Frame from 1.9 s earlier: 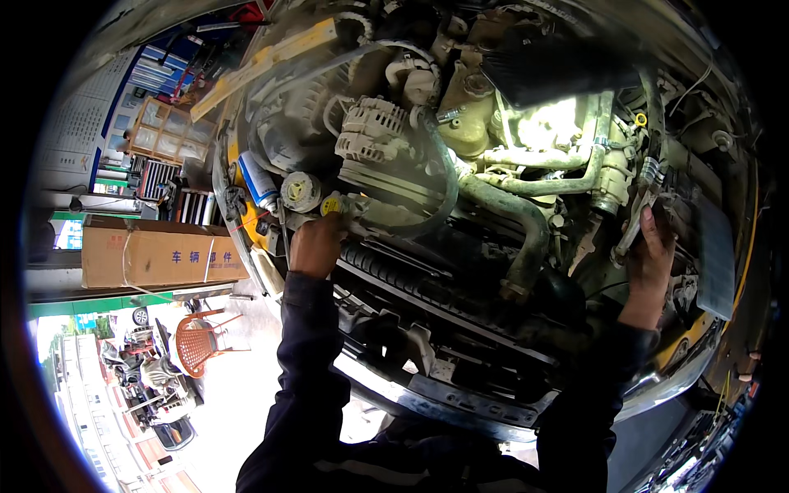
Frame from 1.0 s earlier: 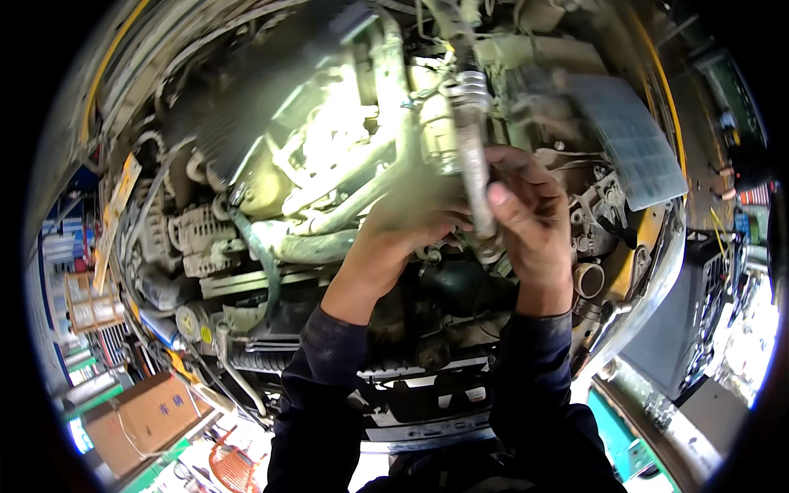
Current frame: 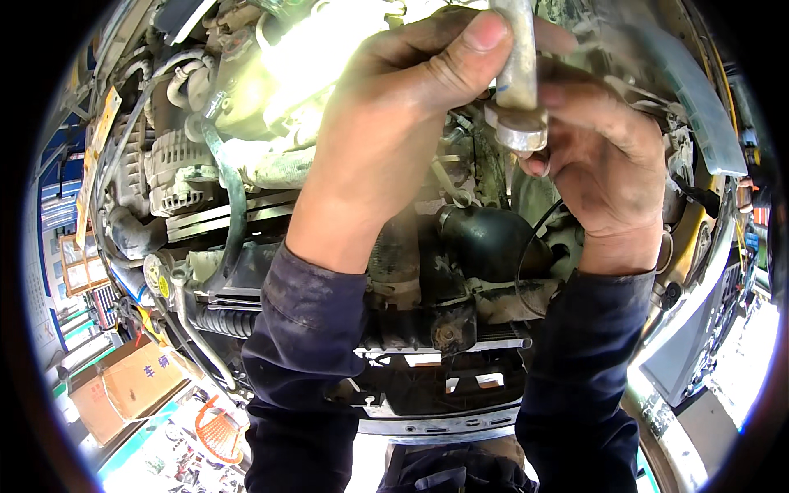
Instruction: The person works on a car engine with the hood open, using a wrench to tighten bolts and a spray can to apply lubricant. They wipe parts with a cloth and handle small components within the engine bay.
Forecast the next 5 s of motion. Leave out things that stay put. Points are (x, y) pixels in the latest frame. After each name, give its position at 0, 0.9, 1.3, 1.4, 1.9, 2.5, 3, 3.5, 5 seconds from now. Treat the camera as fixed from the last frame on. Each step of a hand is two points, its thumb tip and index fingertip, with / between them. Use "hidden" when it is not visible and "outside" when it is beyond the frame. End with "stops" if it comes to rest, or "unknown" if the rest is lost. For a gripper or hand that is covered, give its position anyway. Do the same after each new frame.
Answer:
silver metal pipe with flange and hose: (515, 43) (454, 40) (367, 24) (357, 12) (287, 32) (299, 29) (363, 37) (373, 43) (371, 29)
left hand: (524, 17)/(530, 36) (398, 15)/(475, 42) (315, 31)/(390, 66) (306, 25)/(386, 76) (239, 45)/(322, 59) (260, 30)/(334, 85) (321, 38)/(389, 58) outside/(373, 90) outside/(419, 33)
right hand: (582, 91)/(525, 74) (599, 65)/(564, 67) (634, 80)/(606, 72) (639, 83)/(613, 73) (471, 97)/(456, 87) (341, 147)/(310, 156) (421, 141)/(362, 164) (439, 135)/(372, 147) (427, 136)/(349, 133)

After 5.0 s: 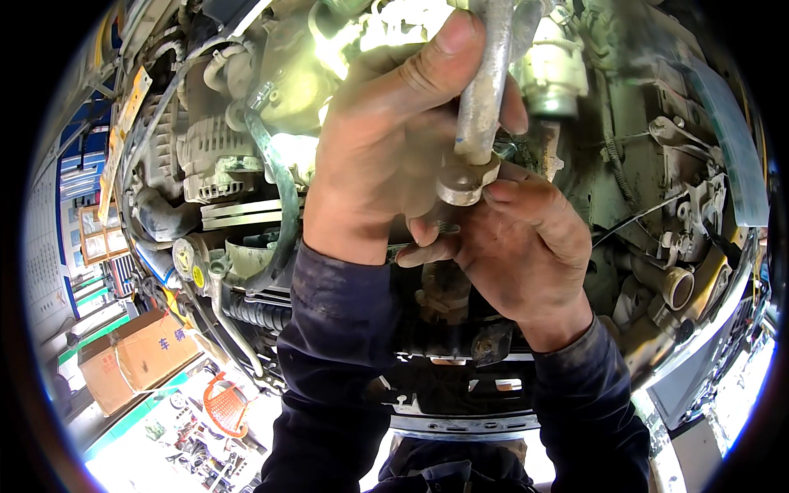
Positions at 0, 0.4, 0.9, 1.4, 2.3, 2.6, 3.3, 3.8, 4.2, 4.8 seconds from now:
silver metal pipe with flange and hose: (487, 74) (500, 88) (520, 85) (515, 85) (583, 54) (560, 46) (548, 40) (546, 55) (552, 59) (606, 73)
left hand: outside/(539, 96) (475, 9)/(520, 86) outside/(534, 96) (503, 104)/(493, 77) (591, 69)/(587, 124) (561, 43)/(568, 115) (536, 32)/(548, 110) (530, 31)/(541, 116) (532, 33)/(557, 107) (587, 105)/(579, 114)
right hand: (516, 185)/(439, 167) (513, 184)/(445, 162) (527, 193)/(469, 151) (527, 187)/(455, 150) (537, 182)/(521, 163) (537, 198)/(487, 152) (545, 193)/(477, 161) (562, 175)/(479, 169) (555, 148)/(493, 186) (628, 119)/(615, 100)

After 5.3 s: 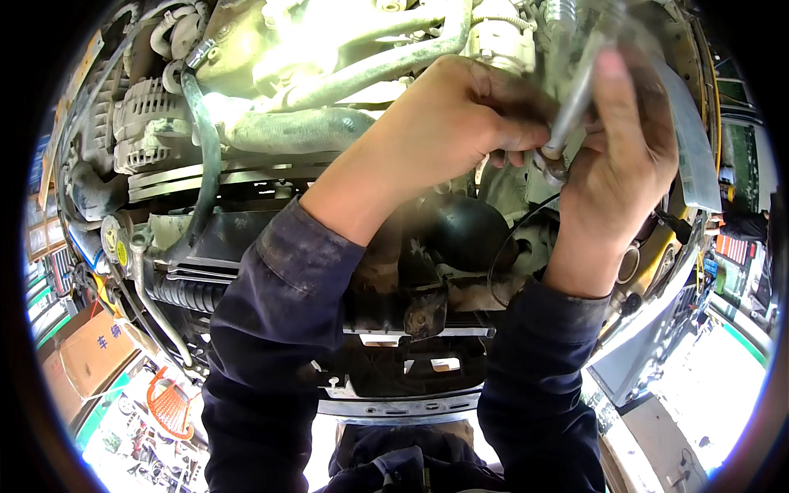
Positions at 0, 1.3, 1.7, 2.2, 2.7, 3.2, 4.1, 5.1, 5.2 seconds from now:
silver metal pipe with flange and hose: (579, 89) (574, 115) (555, 75) (540, 78) (549, 84) (579, 81) (588, 92) (562, 75) (560, 76)
left hand: (546, 143)/(548, 124) (552, 185)/(556, 184) (530, 173)/(513, 143) (517, 163)/(488, 135) (513, 166)/(496, 139) (511, 155)/(531, 141) (516, 162)/(531, 150) (523, 174)/(490, 149) (517, 173)/(490, 152)
right hand: (611, 64)/(606, 42) (667, 93)/(630, 13) (600, 68)/(571, 25) (597, 57)/(558, 26) (618, 67)/(563, 36) (630, 77)/(592, 54) (632, 79)/(593, 46) (613, 68)/(573, 31) (613, 69)/(571, 32)

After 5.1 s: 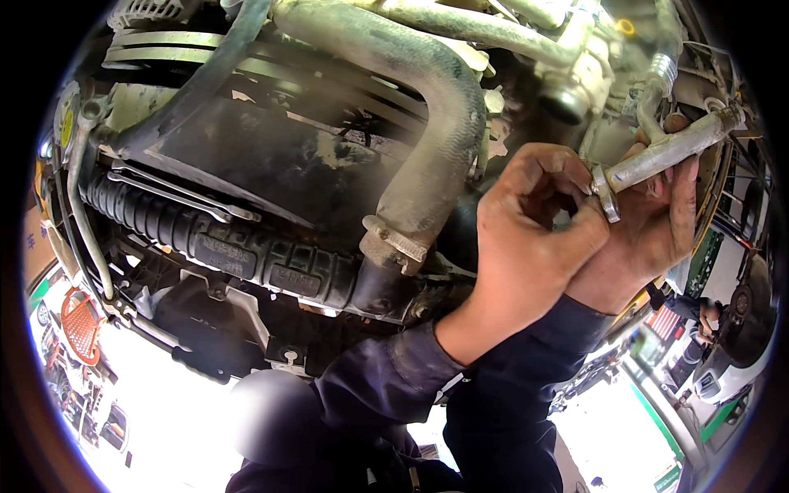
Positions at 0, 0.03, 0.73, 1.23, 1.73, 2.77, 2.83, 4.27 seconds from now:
silver metal pipe with flange and hose: (666, 152) (665, 152) (671, 163) (669, 155) (628, 158) (651, 171) (653, 173) (662, 122)
left hand: (596, 208)/(580, 171) (594, 205)/(579, 174) (602, 218)/(590, 177) (602, 221)/(587, 176) (573, 205)/(560, 158) (570, 189)/(577, 204) (571, 190)/(580, 206) (590, 207)/(591, 156)
right hand: (697, 170)/(679, 122) (697, 171)/(679, 122) (699, 172)/(682, 128) (697, 170)/(674, 122) (659, 169)/(642, 123) (636, 140)/(625, 103) (638, 142)/(627, 105) (683, 195)/(682, 114)

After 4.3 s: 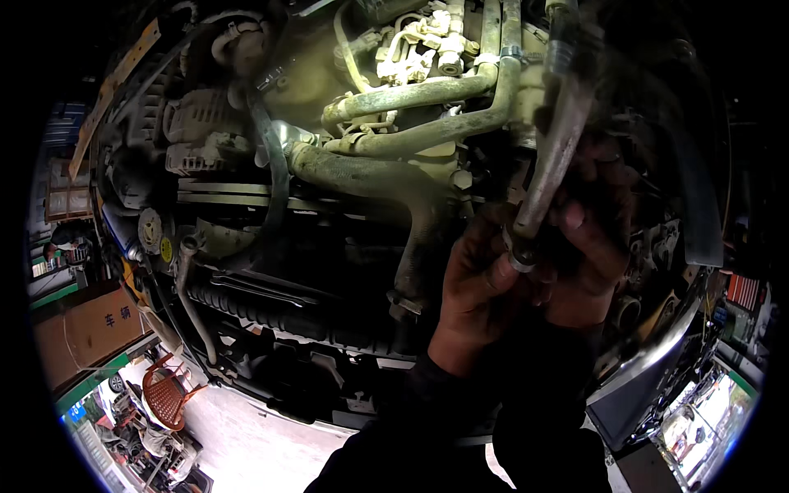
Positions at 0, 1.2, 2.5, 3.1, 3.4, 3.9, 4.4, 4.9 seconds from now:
silver metal pipe with flange and hose: (555, 154) (546, 148) hidden hidden hidden (403, 68) (372, 62) (383, 18)
blue spray can with red straw: (120, 230) (120, 230) (120, 230) (114, 233) (271, 361) (428, 476) (456, 341) (360, 248)
left hand: (508, 254)/(520, 208) (491, 225)/(530, 248) (442, 119)/(436, 131) (465, 152)/(459, 162) (439, 146)/(435, 155) (373, 100)/(389, 117) (355, 112)/(367, 115) (363, 72)/(366, 78)
right hand: (573, 214)/(574, 132) (576, 184)/(566, 131) (183, 364)/(164, 323) (118, 241)/(128, 194) outside/(129, 412) outside (430, 479)/(522, 414) (299, 376)/(336, 343)

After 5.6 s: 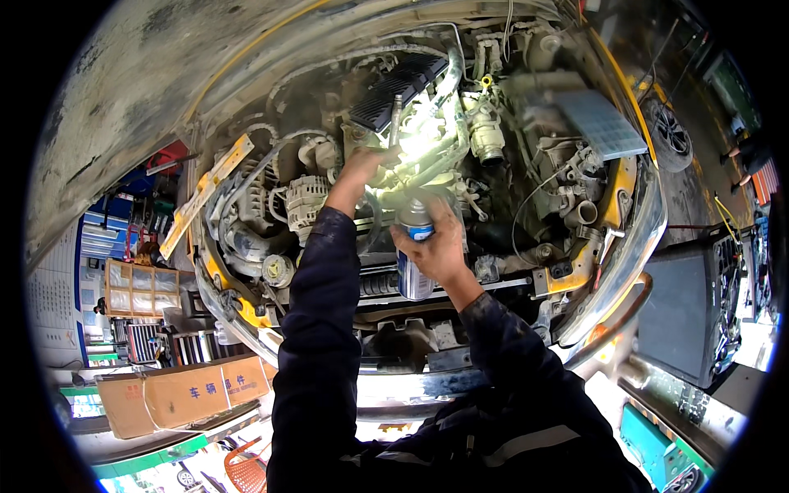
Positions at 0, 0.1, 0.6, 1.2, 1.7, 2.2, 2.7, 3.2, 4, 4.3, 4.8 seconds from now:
silver metal pipe with flange and hose: (394, 127) (395, 126) (396, 126) (388, 128) (385, 137) (387, 131) (395, 122) (381, 119) (391, 125) stops
blue spray can with red straw: (415, 250) (416, 250) (417, 252) (407, 282) (436, 291) (488, 293) (508, 284) (467, 246) (434, 231) stops
left hand: (398, 153)/(392, 155) (399, 152)/(393, 155) (399, 153)/(394, 154) (391, 153)/(391, 155) (370, 166)/(381, 168) (375, 163)/(380, 162) (377, 157)/(382, 156) (365, 157)/(368, 159) (369, 158)/(375, 155) (372, 161)/(378, 158) (377, 167)/(379, 166)
right hand: (399, 228)/(411, 194) (401, 227)/(413, 192) (401, 231)/(413, 196) (403, 266)/(414, 222) (447, 271)/(463, 225) (493, 281)/(516, 237) (509, 268)/(533, 222) (449, 227)/(464, 191) (406, 215)/(409, 188) (405, 216)/(407, 190) (408, 219)/(415, 189)

